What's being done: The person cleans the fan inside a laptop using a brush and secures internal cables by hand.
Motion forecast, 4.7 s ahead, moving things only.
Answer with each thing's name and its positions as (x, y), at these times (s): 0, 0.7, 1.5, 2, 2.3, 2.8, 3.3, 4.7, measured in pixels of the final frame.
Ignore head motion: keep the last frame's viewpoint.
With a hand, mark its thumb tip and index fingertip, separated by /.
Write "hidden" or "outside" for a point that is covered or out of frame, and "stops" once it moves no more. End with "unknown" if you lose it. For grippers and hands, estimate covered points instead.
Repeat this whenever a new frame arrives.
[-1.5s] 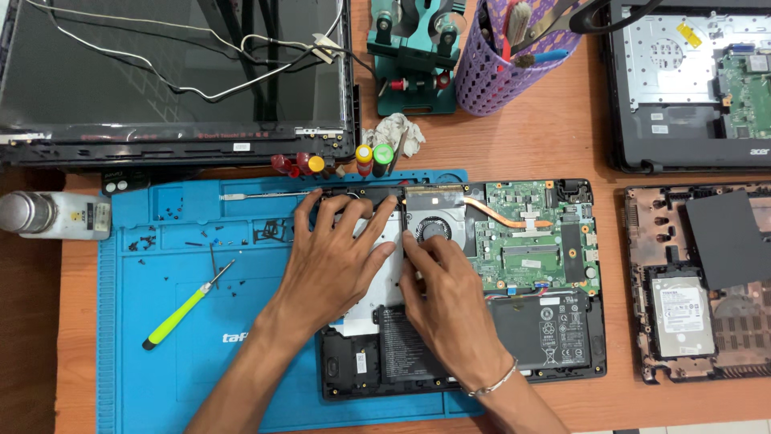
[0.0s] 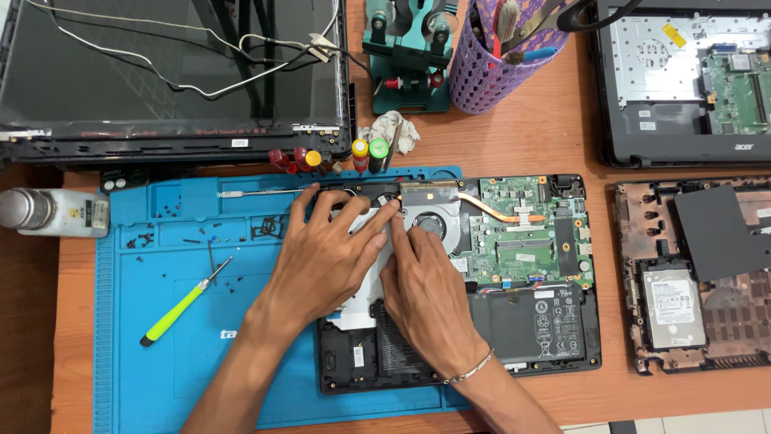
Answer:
thin black and white antenna cables: (399, 224) (399, 224) (395, 225) (397, 234) (399, 240) stops
right hand: (390, 268)/(397, 214) (396, 264)/(397, 216) (405, 258)/(399, 218) (401, 238)/(398, 220) (411, 225)/(414, 215) (406, 225)/(406, 210) (407, 229)/(403, 214) (406, 236)/(409, 226)

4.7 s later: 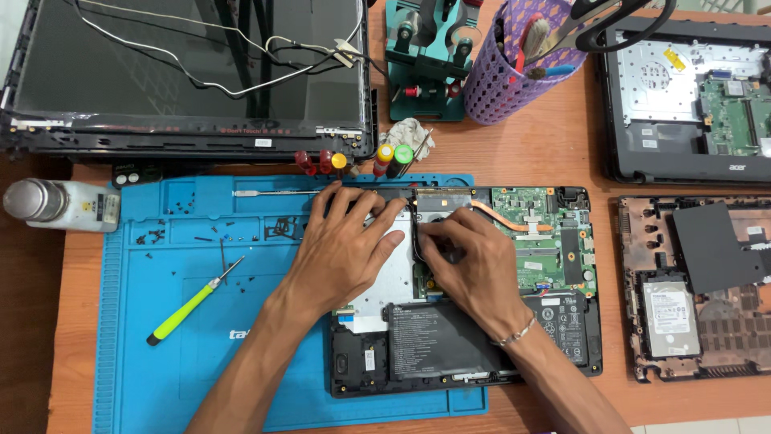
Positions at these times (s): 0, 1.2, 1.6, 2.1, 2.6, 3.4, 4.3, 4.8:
right hand: (424, 238)/(426, 228) (419, 280)/(413, 247) (433, 278)/(417, 240) (438, 285)/(425, 254) (431, 279)/(426, 263) (421, 287)/(420, 262) (420, 275)/(421, 264) (413, 276)/(422, 266)

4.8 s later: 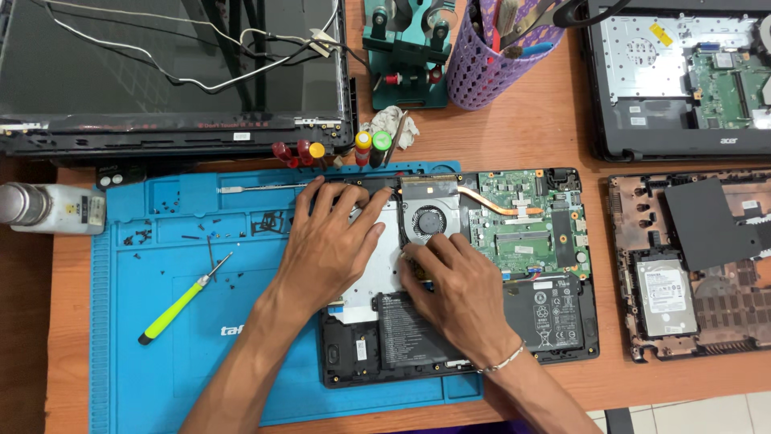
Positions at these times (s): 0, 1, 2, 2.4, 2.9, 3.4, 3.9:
left hand: (382, 230)/(385, 192) (381, 230)/(384, 193) (386, 265)/(392, 255) (396, 267)/(397, 257) (401, 258)/(401, 251) (395, 270)/(403, 252) (395, 271)/(392, 266)

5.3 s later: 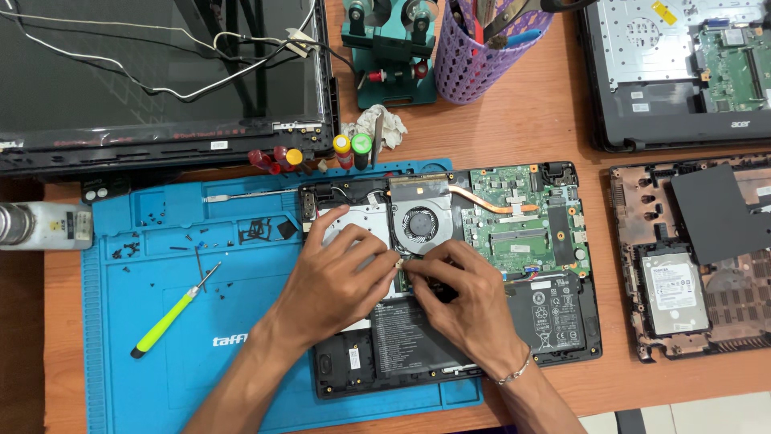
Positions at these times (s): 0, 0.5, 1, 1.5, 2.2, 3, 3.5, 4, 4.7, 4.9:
left hand: (391, 275)/(393, 261) (385, 274)/(392, 261) (388, 276)/(396, 265) (393, 269)/(391, 262) (393, 271)/(395, 262) (392, 268)/(396, 261) (396, 271)/(397, 265) (386, 273)/(392, 265) (380, 280)/(385, 275) (380, 282)/(387, 276)
right hand: (416, 279)/(408, 264) (427, 272)/(419, 259) (426, 276)/(416, 262) (425, 275)/(414, 257) (424, 275)/(410, 258) (422, 278)/(409, 260) (420, 279)/(407, 262) (425, 270)/(416, 257) (414, 262)/(387, 244) (416, 259)/(387, 246)

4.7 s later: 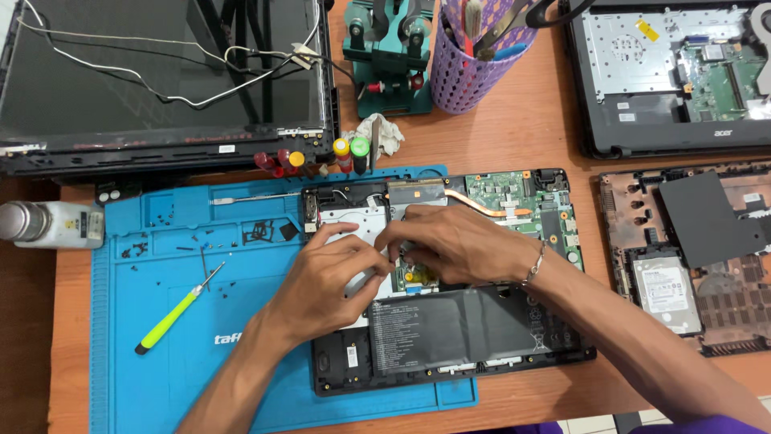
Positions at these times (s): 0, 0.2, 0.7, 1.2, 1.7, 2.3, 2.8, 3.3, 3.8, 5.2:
left hand: (379, 279)/(383, 274) (379, 281)/(385, 275) (378, 290)/(385, 278) (378, 289)/(385, 277) (379, 291)/(386, 279) (378, 298)/(385, 283) (375, 302)/(381, 289) (370, 307)/(382, 288) (376, 318)/(384, 296) (397, 324)/(380, 273)
right hand: (411, 263)/(386, 245) (413, 260)/(385, 247) (412, 265)/(384, 250) (432, 269)/(392, 255) (431, 267)/(388, 248) (413, 267)/(390, 250) (416, 273)/(398, 260) (415, 275)/(395, 263) (422, 277)/(396, 266) (557, 292)/(566, 257)

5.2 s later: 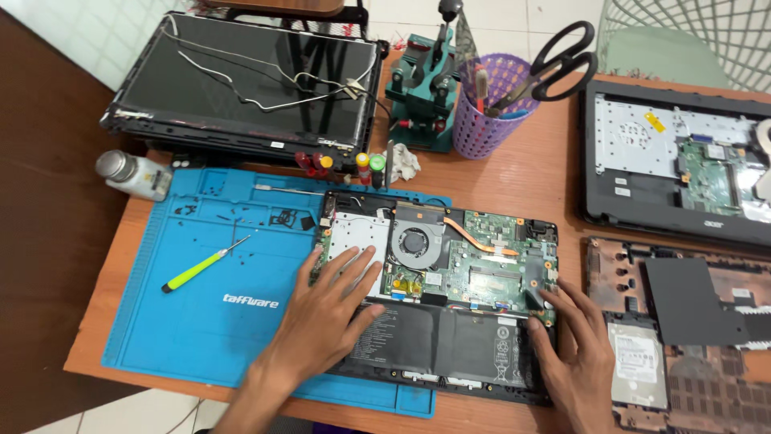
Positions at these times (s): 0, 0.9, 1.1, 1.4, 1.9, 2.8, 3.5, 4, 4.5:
dark gray plastic cover panel: (687, 303) (687, 303) (687, 303) (687, 303) (687, 303) (687, 303) (696, 290) (711, 300) outside
small black ribbed cover with silver edging: (753, 327) (753, 327) (753, 327) (753, 327) (753, 327) (753, 327) outside outside outside
left hand: (379, 312)/(375, 265) (334, 297)/(320, 262) (341, 291)/(323, 256) (372, 297)/(366, 279) (503, 317)/(506, 307) (643, 326)/(652, 287) (674, 345)/(685, 250) (679, 348)/(697, 254) (745, 381)/outside
right hand: (532, 324)/(545, 293) (541, 335)/(573, 291) (545, 333)/(576, 288) (576, 342)/(590, 312) (653, 358)/(663, 347) (729, 357)/(766, 343) (734, 339)/outside outside outside

